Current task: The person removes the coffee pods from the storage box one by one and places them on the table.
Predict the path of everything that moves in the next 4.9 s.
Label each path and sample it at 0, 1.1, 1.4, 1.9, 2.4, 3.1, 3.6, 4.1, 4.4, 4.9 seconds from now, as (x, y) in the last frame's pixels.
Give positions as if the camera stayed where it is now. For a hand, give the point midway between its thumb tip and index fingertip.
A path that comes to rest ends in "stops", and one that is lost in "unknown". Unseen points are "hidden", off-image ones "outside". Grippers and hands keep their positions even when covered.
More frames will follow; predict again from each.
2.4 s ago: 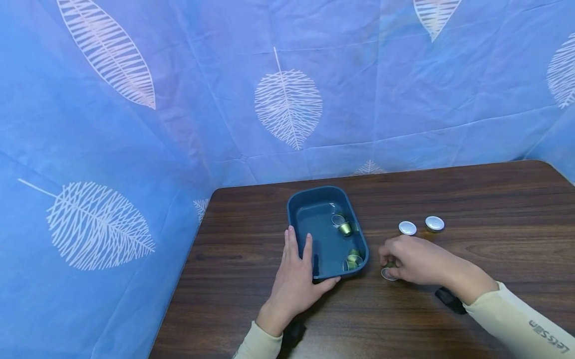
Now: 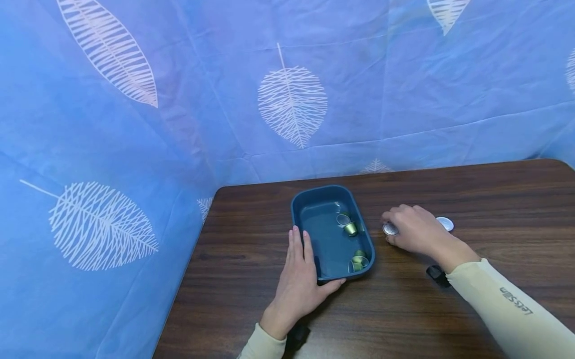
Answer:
right hand: (390, 231) (408, 226) (416, 230) (421, 218) (427, 222) (409, 216) (351, 218) (343, 214) stops

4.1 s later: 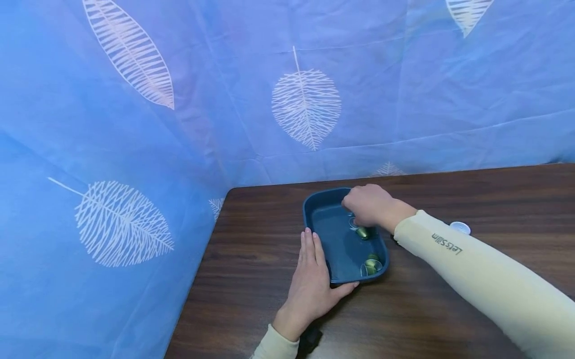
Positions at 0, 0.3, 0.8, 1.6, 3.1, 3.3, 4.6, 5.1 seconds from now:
gold coffee pod with silver lid: (354, 222) (354, 222) (352, 223) (348, 223) (355, 210) (360, 207) stops
right hand: (355, 216) (358, 218) (358, 218) (355, 218) (363, 201) (364, 200) (364, 209) (364, 210)

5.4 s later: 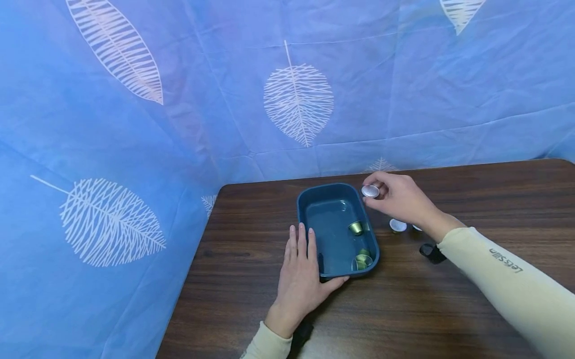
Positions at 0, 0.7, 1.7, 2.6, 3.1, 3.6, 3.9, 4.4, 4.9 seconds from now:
gold coffee pod with silver lid: (370, 192) (423, 187) (467, 192) (471, 201) (469, 208) (461, 239) (458, 245) stops
right hand: (371, 194) (422, 187) (473, 192) (475, 200) (470, 209) (461, 240) (459, 246) stops

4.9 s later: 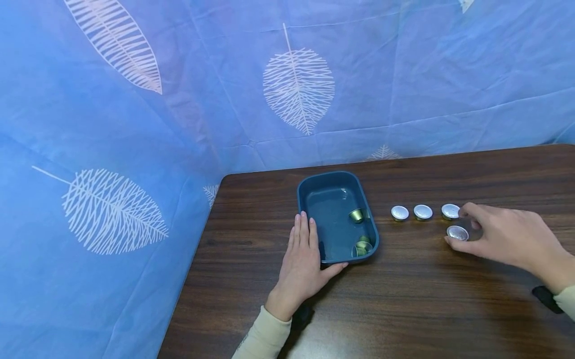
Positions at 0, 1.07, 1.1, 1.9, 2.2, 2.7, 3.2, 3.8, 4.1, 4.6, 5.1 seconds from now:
gold coffee pod with silver lid: (357, 215) (357, 215) (357, 215) (354, 222) (355, 223) (354, 224) (352, 222) (378, 203) (402, 209) (427, 224) (431, 236)
right hand: (463, 234) (357, 206) (356, 208) (357, 226) (357, 225) (355, 222) (353, 221) (382, 206) (405, 213) (431, 229) (434, 241)

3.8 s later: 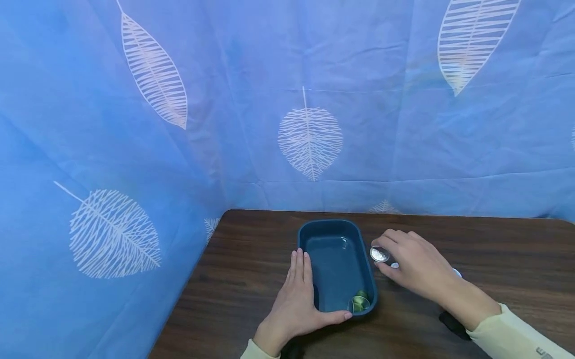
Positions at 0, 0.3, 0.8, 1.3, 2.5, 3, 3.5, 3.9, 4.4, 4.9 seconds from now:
gold coffee pod with silver lid: (379, 254) (403, 264) (428, 282) (432, 296) (429, 297) (428, 293) stops
right hand: (382, 257) (406, 267) (432, 288) (434, 301) (429, 306) (428, 301) (447, 279) (409, 273) (377, 268) (359, 282)

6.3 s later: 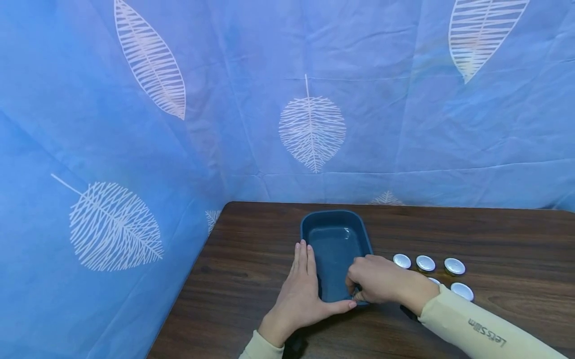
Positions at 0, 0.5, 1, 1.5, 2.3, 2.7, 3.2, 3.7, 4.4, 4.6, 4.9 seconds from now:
gold coffee pod with silver lid: (355, 291) (352, 292) (345, 290) (347, 276) (373, 250) (394, 246) (418, 257) (404, 277) (401, 285) stops
right hand: (359, 302) (357, 300) (346, 294) (345, 281) (374, 254) (397, 252) (420, 263) (409, 284) (406, 292) stops

